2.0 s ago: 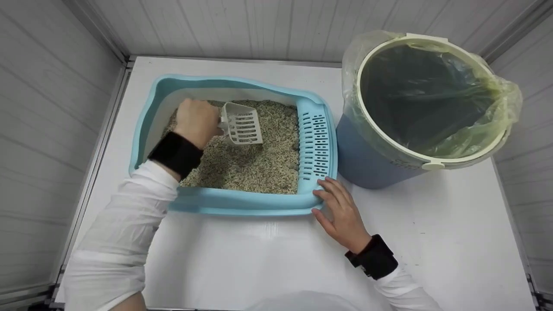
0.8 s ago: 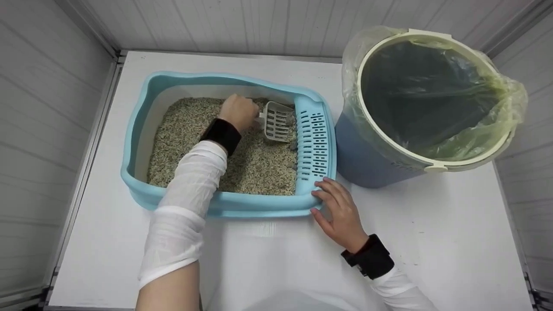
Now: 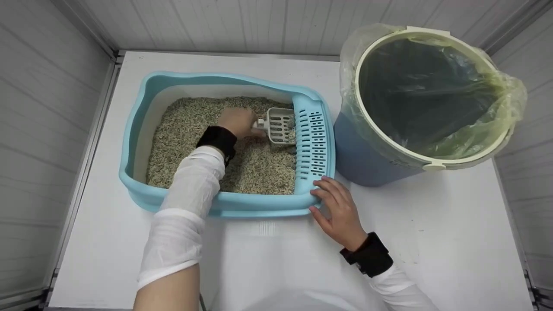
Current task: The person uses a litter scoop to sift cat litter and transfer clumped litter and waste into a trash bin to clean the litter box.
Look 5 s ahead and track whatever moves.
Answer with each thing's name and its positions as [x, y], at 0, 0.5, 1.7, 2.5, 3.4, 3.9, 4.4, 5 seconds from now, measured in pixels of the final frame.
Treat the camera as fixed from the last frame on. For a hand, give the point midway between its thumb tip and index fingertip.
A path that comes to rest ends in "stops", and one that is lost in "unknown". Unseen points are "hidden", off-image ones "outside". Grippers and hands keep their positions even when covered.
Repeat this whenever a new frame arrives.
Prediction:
white slotted litter scoop: [276, 126] [258, 126] [244, 121] [250, 130] [245, 122] [242, 123] [241, 109] [271, 91]
gray litter clumps: [291, 124] [272, 118] [254, 112] [255, 123] [253, 135] [256, 124] [253, 115] [288, 101]
left hand: [254, 132] [228, 133] [212, 127] [224, 148] [212, 135] [218, 145] [214, 133] [236, 116]

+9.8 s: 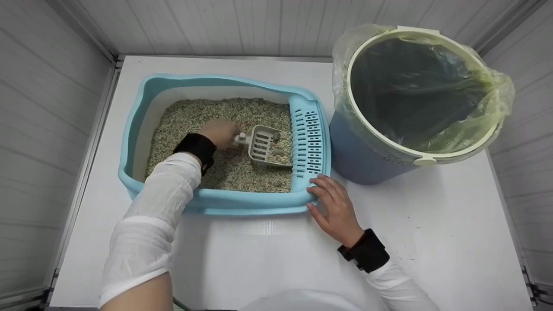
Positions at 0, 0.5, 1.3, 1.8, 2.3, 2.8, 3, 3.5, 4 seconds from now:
white slotted litter scoop: [266, 145] [260, 134] [255, 129] [250, 115] [246, 119] [250, 120] [251, 123] [250, 122] [248, 98]
gray litter clumps: [276, 137] [262, 126] [258, 122] [242, 121] [251, 136] [257, 129] [256, 123] [246, 120] [241, 95]
left hand: [233, 143] [221, 139] [218, 139] [211, 123] [208, 124] [212, 137] [214, 143] [212, 142] [206, 121]

